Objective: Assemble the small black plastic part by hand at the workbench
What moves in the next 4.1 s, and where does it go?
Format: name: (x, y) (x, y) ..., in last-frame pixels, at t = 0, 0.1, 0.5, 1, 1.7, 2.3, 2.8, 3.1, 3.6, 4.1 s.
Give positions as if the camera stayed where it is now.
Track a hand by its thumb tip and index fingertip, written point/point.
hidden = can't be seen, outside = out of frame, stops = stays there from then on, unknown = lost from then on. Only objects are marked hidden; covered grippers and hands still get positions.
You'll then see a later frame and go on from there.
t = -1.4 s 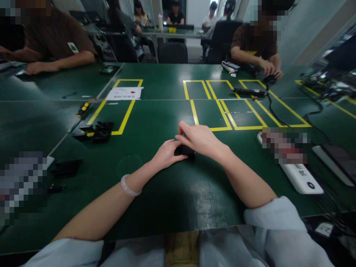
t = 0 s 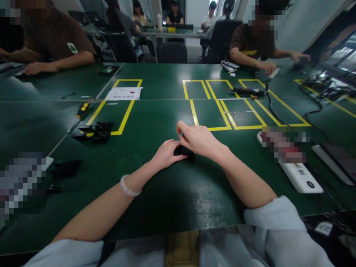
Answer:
small thin screwdriver: (181, 134) (181, 134) (182, 140) (182, 134) (181, 134) (182, 136) (182, 136) (182, 134) (181, 134) (182, 141)

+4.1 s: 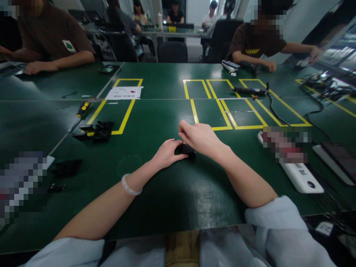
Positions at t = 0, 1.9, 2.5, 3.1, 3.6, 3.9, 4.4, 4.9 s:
small thin screwdriver: (183, 141) (197, 132) (190, 135) (189, 135) (189, 135) (189, 135) (186, 137) (186, 137)
right hand: (180, 133)/(181, 130) (198, 122)/(202, 126) (187, 127)/(191, 131) (186, 128)/(189, 132) (186, 128)/(189, 131) (186, 129)/(188, 131) (182, 133)/(185, 134) (183, 132)/(185, 132)

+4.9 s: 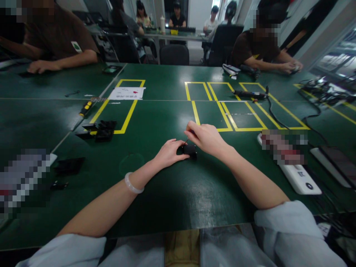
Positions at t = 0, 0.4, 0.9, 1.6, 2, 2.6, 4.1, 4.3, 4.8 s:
small thin screwdriver: (187, 137) (188, 137) (186, 138) (185, 139) hidden hidden (203, 145) stops
right hand: (185, 132)/(187, 133) (185, 131)/(187, 132) (184, 132)/(187, 132) (182, 138)/(185, 138) (181, 140)/(183, 139) (181, 143)/(184, 143) (202, 141)/(204, 143) (200, 142)/(202, 143) (201, 142)/(201, 141)

